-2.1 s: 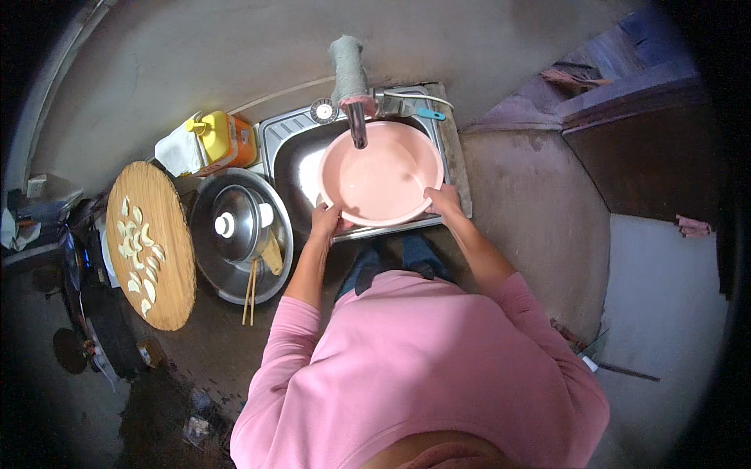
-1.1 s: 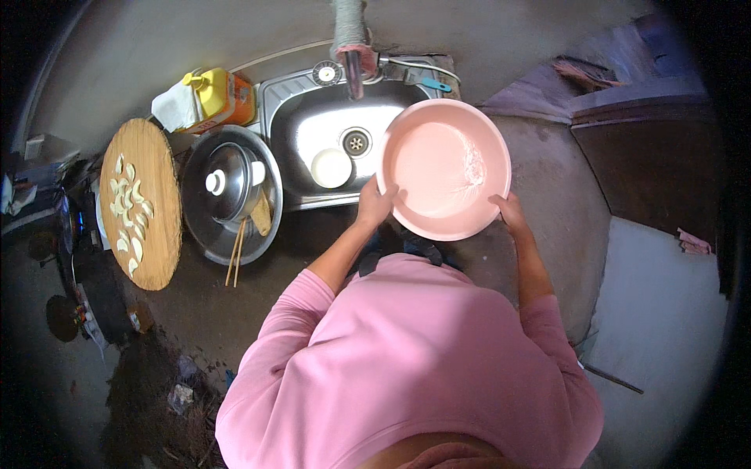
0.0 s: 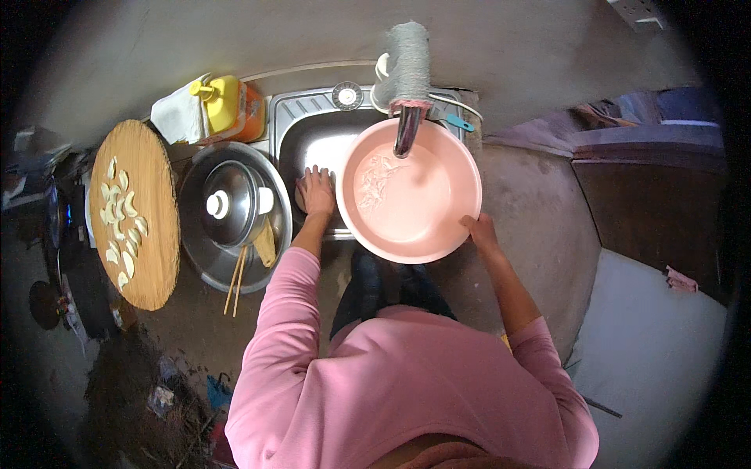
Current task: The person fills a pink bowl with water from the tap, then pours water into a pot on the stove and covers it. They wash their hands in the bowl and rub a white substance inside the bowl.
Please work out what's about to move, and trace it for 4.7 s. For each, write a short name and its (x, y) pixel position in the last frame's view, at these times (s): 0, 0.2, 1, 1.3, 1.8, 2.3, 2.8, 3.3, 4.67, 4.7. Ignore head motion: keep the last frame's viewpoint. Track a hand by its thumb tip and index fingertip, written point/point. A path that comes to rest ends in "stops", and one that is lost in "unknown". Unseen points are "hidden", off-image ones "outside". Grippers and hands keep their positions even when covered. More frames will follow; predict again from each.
pink plastic basin: (410, 190) (397, 183) (387, 173) stops
left hand: (327, 185)/(324, 169) (314, 190)/(312, 181) (347, 218)/(348, 222) (349, 224)/(352, 228) (360, 217)/(358, 224) (343, 206)/(336, 215) (371, 163)/(384, 166) (384, 165)/(398, 173) (366, 174)/(386, 175) (366, 175)/(387, 174)
right hand: (462, 219)/(459, 217) (452, 209)/(448, 205) (442, 179)/(443, 179) (439, 171)/(439, 171) (437, 174)/(440, 173) (434, 163)/(438, 158) (388, 172)/(375, 171) (382, 170)/(377, 165) (398, 195)/(385, 181) (399, 193)/(386, 179)

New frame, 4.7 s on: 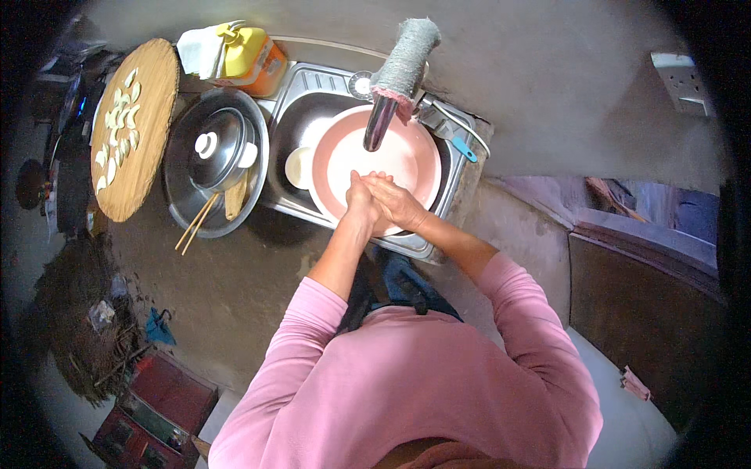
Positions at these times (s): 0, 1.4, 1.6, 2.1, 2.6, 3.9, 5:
left hand: (353, 168)/(374, 174) (388, 160)/(395, 159) (399, 167)/(391, 159) (356, 187)/(363, 184) (372, 157)/(386, 159) (384, 157)/(381, 154) (378, 191)/(381, 186)
right hand: (377, 195)/(369, 177) (389, 162)/(376, 161) (382, 159)/(374, 160) (377, 180)/(368, 179) (372, 144)/(371, 148) (382, 162)/(374, 162) (382, 180)/(370, 164)

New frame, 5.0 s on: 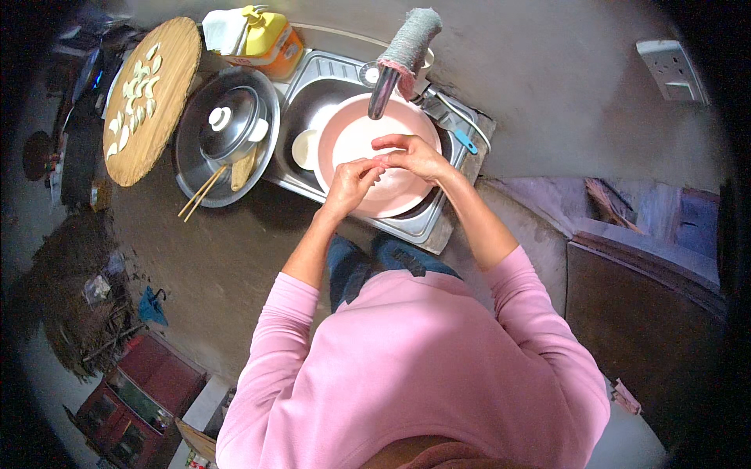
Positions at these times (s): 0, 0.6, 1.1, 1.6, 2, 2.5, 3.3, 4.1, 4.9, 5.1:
left hand: (381, 170)/(383, 167) (380, 176)/(384, 171) (379, 184)/(384, 185) (373, 182)/(377, 189) (366, 188)/(366, 186) (377, 166)/(381, 167) (377, 171)/(379, 168) (364, 172)/(362, 176) (372, 148)/(376, 150) (374, 150)/(377, 150)
right hand: (385, 160)/(375, 145) (386, 166)/(372, 151) (388, 173)/(360, 154) (375, 182)/(361, 156) (393, 172)/(395, 167) (386, 160)/(383, 156) (385, 168)/(377, 156) (389, 165)/(386, 167) (379, 143)/(377, 141) (380, 145)/(380, 143)

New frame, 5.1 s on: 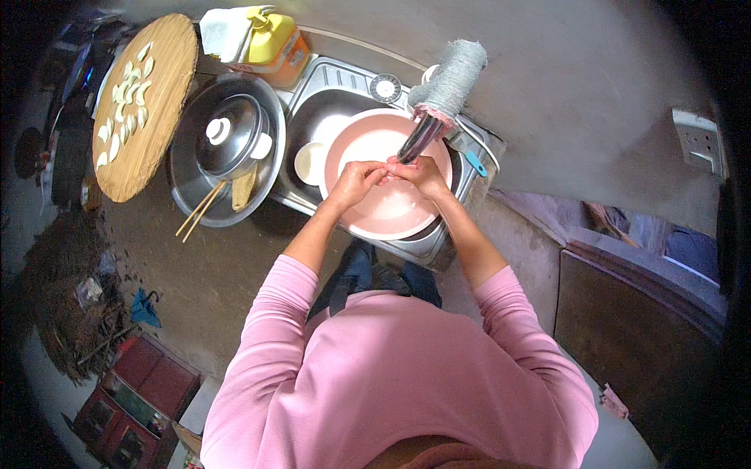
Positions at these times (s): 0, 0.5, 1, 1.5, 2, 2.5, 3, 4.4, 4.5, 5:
left hand: (384, 171)/(387, 171) (388, 179)/(389, 183) (363, 177)/(364, 183) (381, 173)/(387, 175) (387, 170)/(389, 176) (383, 178)/(384, 185) (364, 173)/(365, 181) (357, 177)/(371, 178) (355, 171)/(372, 172) (395, 161)/(396, 159)
right hand: (391, 167)/(390, 163) (395, 177)/(392, 172) (390, 178)/(387, 169) (392, 170)/(385, 171) (398, 168)/(389, 170) (390, 177)/(387, 180) (393, 178)/(390, 174) (398, 170)/(389, 168) (381, 173)/(372, 168) (405, 157)/(394, 151)

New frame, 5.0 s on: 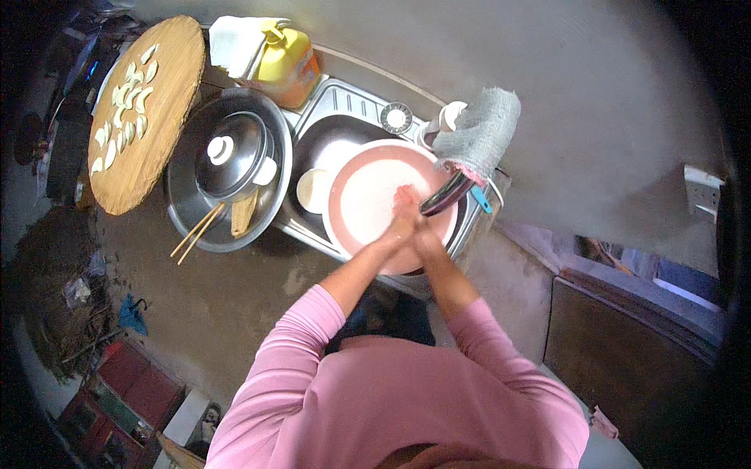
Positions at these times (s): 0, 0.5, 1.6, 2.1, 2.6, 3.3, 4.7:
left hand: (399, 192)/(400, 189) (405, 201)/(400, 190) (394, 187)/(403, 194) (399, 192)/(404, 194) (394, 211)/(404, 208) (395, 234)/(402, 231) (392, 233)/(390, 247)
right hand: (410, 188)/(399, 181) (400, 187)/(389, 182) (400, 238)/(390, 208) (401, 240)/(392, 213) (417, 241)/(392, 224) (421, 245)/(394, 232) (391, 279)/(375, 269)

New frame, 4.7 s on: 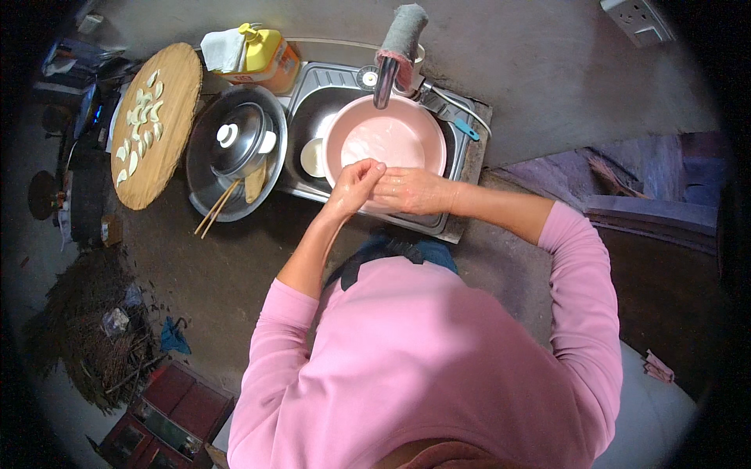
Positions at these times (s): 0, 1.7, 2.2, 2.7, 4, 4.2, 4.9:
left hand: (380, 161)/(382, 177) (390, 154)/(399, 151) (404, 175)/(406, 153) (398, 190)/(399, 163) (383, 138)/(410, 133) (391, 138)/(400, 146) (382, 139)/(391, 146)
right hand: (389, 204)/(371, 196) (402, 144)/(392, 147) (406, 147)/(400, 158) (392, 152)/(387, 157) (398, 141)/(390, 141) (394, 143)/(387, 142) (389, 154)/(383, 146)

